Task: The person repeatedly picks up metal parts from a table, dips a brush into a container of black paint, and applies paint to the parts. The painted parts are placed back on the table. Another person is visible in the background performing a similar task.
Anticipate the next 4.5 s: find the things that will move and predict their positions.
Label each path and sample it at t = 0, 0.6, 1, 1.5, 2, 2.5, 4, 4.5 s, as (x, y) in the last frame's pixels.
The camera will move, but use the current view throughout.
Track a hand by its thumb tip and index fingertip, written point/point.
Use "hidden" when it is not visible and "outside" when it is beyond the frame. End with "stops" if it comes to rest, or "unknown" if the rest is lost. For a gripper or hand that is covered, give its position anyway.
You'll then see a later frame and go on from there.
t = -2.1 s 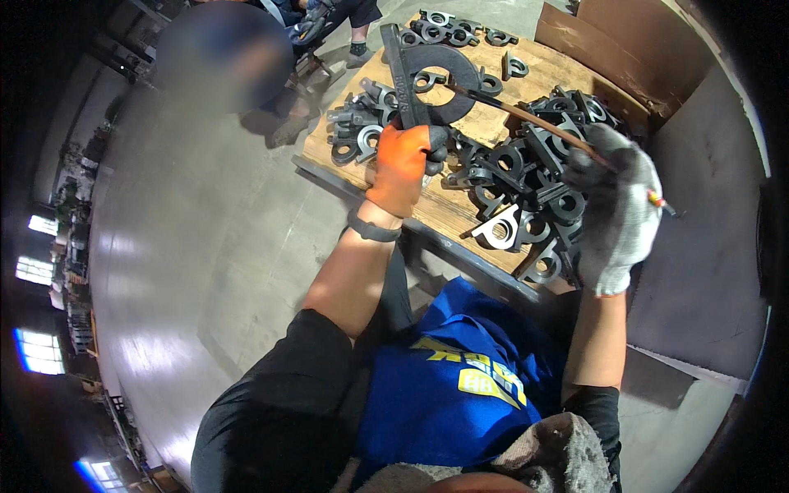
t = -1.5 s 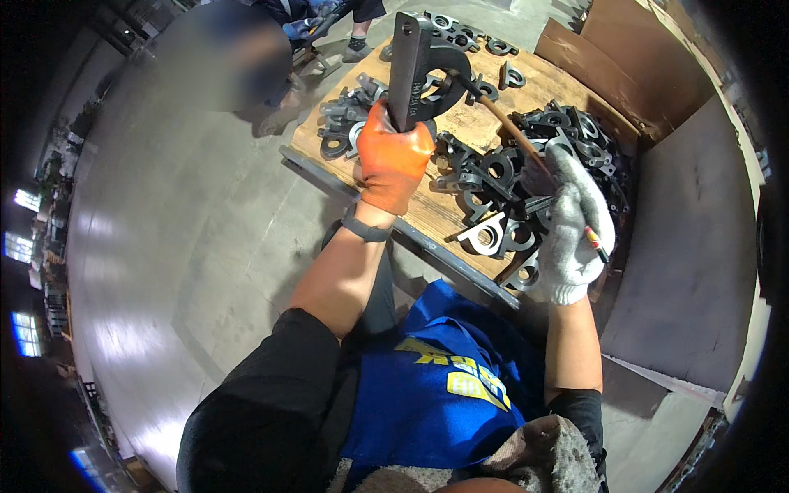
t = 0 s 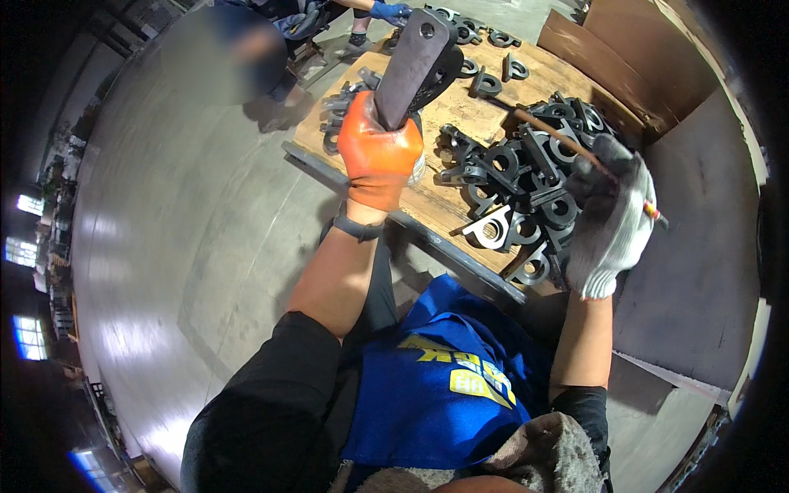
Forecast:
long wooden paintbrush: (573, 147) (440, 141) (427, 136) (448, 127) (493, 104) (462, 103) (449, 122) (519, 80)
dark metal bearing housing: (419, 69) (340, 88) (325, 91) (332, 83) (336, 72) (343, 72) (333, 77) (318, 84)
left hand: (406, 111)/(391, 99) (334, 120)/(324, 114) (324, 125)/(315, 112) (327, 120)/(317, 107) (332, 113)/(320, 105) (335, 115)/(320, 108) (324, 116)/(311, 110) (336, 119)/(356, 123)
right hand: (629, 159)/(604, 140) (424, 142)/(429, 141) (416, 136)/(422, 131) (427, 126)/(434, 125) (554, 98)/(529, 93) (512, 115)/(498, 90) (504, 116)/(483, 101) (589, 107)/(570, 86)

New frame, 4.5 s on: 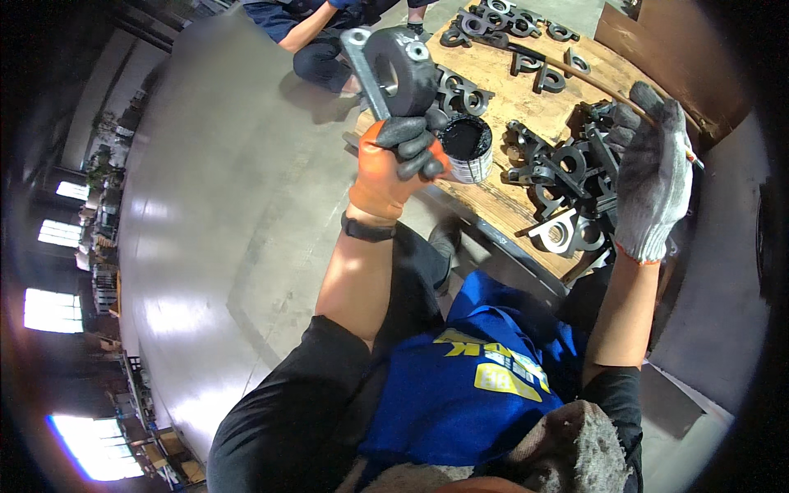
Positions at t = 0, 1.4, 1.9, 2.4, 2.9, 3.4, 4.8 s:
long wooden paintbrush: (602, 86) (667, 137) (681, 163) (694, 164) hidden hidden (628, 122)
shiny metal bearing housing: (554, 233) (554, 233) (554, 233) (554, 233) (554, 233) (541, 229) (590, 105)
left hand: (413, 115)/(434, 120) (391, 94)/(395, 108) (467, 89)/(463, 89) (493, 62)/(484, 51) (508, 215)/(509, 207) (518, 242)/(510, 234) (513, 129)/(523, 125)
right hand: (668, 122)/(650, 97) (709, 165)/(699, 140) (719, 195)/(714, 178) (729, 196)/(722, 181) (710, 200)/(725, 179) (725, 218)/(733, 197) (679, 158)/(667, 130)

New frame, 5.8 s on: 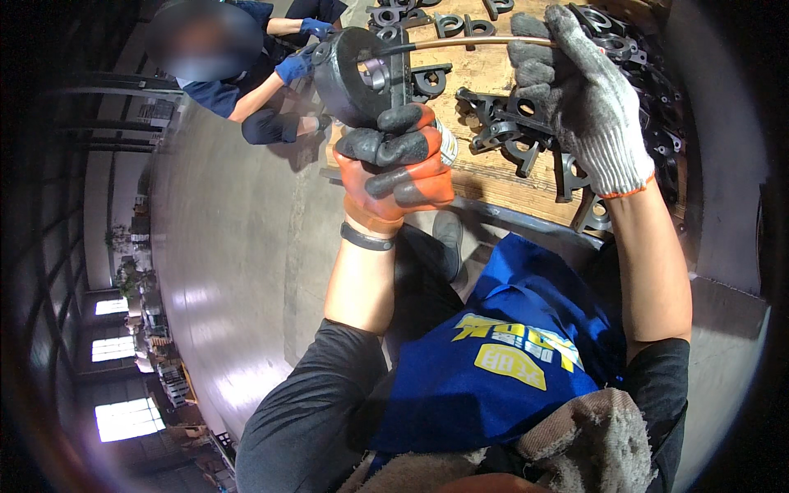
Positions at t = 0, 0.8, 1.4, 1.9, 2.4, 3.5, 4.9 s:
long wooden paintbrush: (496, 41) (515, 35) (582, 12) (463, 96) (463, 104) (460, 109) (471, 92)
shiny metal bearing housing: (365, 76) (372, 76) (342, 76) (323, 73) (305, 78) (324, 76) (371, 77)
left hand: (370, 142)/(384, 124) (380, 154)/(396, 131) (401, 130)/(409, 110) (381, 110)/(359, 92) (374, 113)/(347, 101) (375, 115)/(357, 103) (402, 126)/(411, 128)
right hand: (566, 36)/(541, 19) (612, 42)/(579, 7) (669, 23)/outside (523, 111)/(502, 76) (512, 113)/(488, 84) (495, 123)/(478, 89) (500, 101)/(484, 66)

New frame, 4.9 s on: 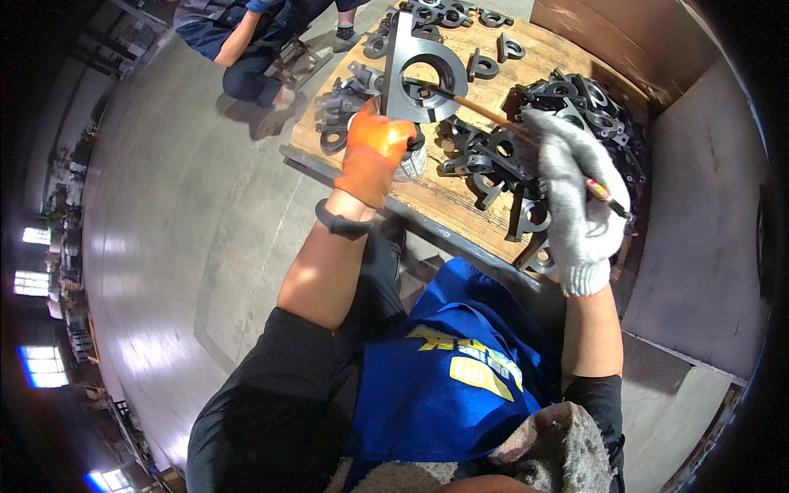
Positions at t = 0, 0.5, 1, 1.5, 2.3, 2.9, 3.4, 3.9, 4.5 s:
long wooden paintbrush: (520, 133) (519, 124) (604, 94) (624, 131) (645, 138) hidden hidden (687, 184) (636, 124)
shiny metal bearing housing: (418, 78) (422, 81) (366, 51) (374, 77) (388, 71) hidden hidden hidden hidden
dark metal bearing housing: (466, 165) (466, 165) (466, 165) (466, 165) (466, 165) (470, 166) (467, 178) (479, 181) (498, 101)
left hand: (404, 131)/(411, 136) (412, 131)/(396, 98) (363, 86)/(362, 87) (368, 74)/(358, 83) (383, 70)/(388, 64) (456, 186)/(452, 163) (449, 200)/(440, 188) (461, 195)/(459, 197) (495, 122)/(511, 122)
right hand: (543, 151)/(539, 118) (537, 147)/(529, 110) (649, 133)/(641, 104) (669, 162)/(655, 143) (653, 171)/(666, 139) (696, 198)/(706, 178) (702, 203)/(705, 184) (698, 191)/(692, 171) (644, 122)/(629, 116)

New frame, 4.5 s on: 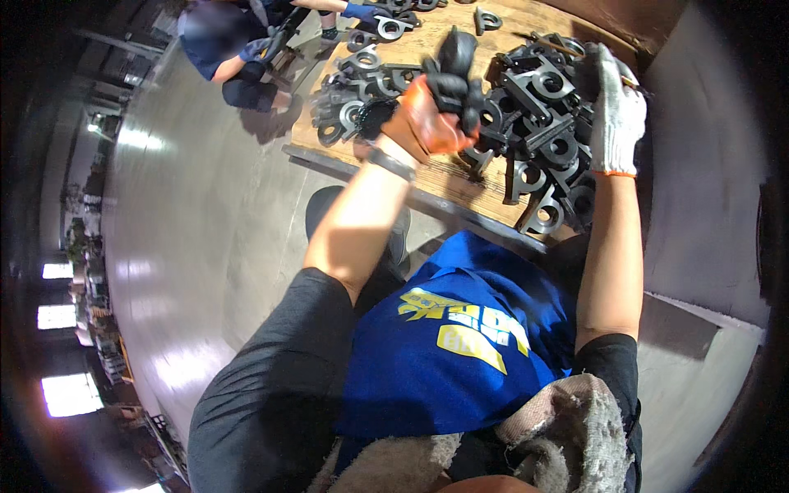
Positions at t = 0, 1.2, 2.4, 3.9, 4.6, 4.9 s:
long wooden paintbrush: (598, 59) (401, 97) (404, 118) (412, 114) (463, 26) (442, 25)
dark metal bearing housing: (454, 64) (275, 79) (287, 54) (286, 55) (326, 46) (353, 44)
left hand: (456, 84)/(473, 82) (293, 84)/(274, 76) (312, 88)/(289, 71) (312, 77)/(290, 60) (320, 76)/(319, 94) (338, 81)/(332, 101)
right hand: (603, 54)/(592, 54) (382, 99)/(393, 98) (385, 124)/(397, 120) (394, 116)/(403, 112) (522, 12)/(497, 9) (484, 4)/(458, 4)

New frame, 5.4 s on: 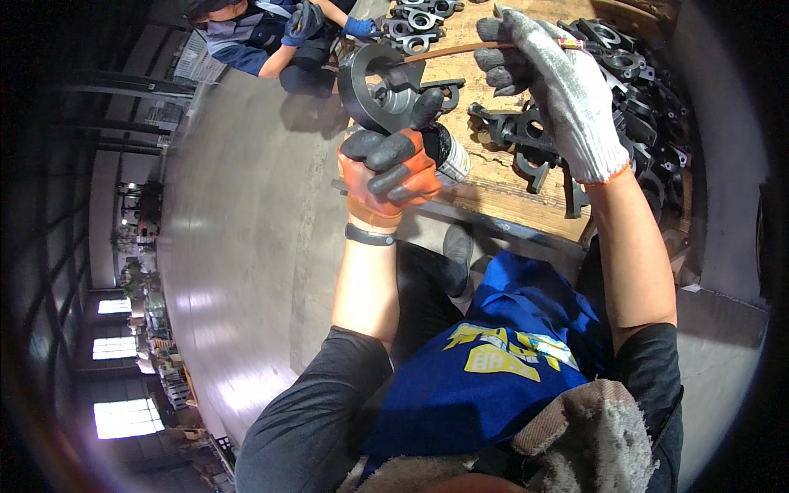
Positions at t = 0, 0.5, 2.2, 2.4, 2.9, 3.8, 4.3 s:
long wooden paintbrush: (481, 46) (480, 61) (491, 67) (492, 52) (549, 25) (444, 121) (466, 123)
dark metal bearing housing: (383, 89) (385, 89) (383, 85) (384, 83) (375, 82) (356, 67) (342, 73)
left hand: (375, 136)/(383, 147) (376, 139)/(442, 106) (384, 139)/(416, 124) (384, 141)/(399, 141) (375, 122)/(408, 113) (371, 109)/(349, 106) (359, 113)/(338, 109)
right hand: (506, 33)/(477, 33) (504, 40)/(477, 40) (512, 53)/(480, 48) (511, 56)/(478, 51) (617, 26)/(578, 7) (468, 174)/(453, 120) (500, 138)/(479, 102)

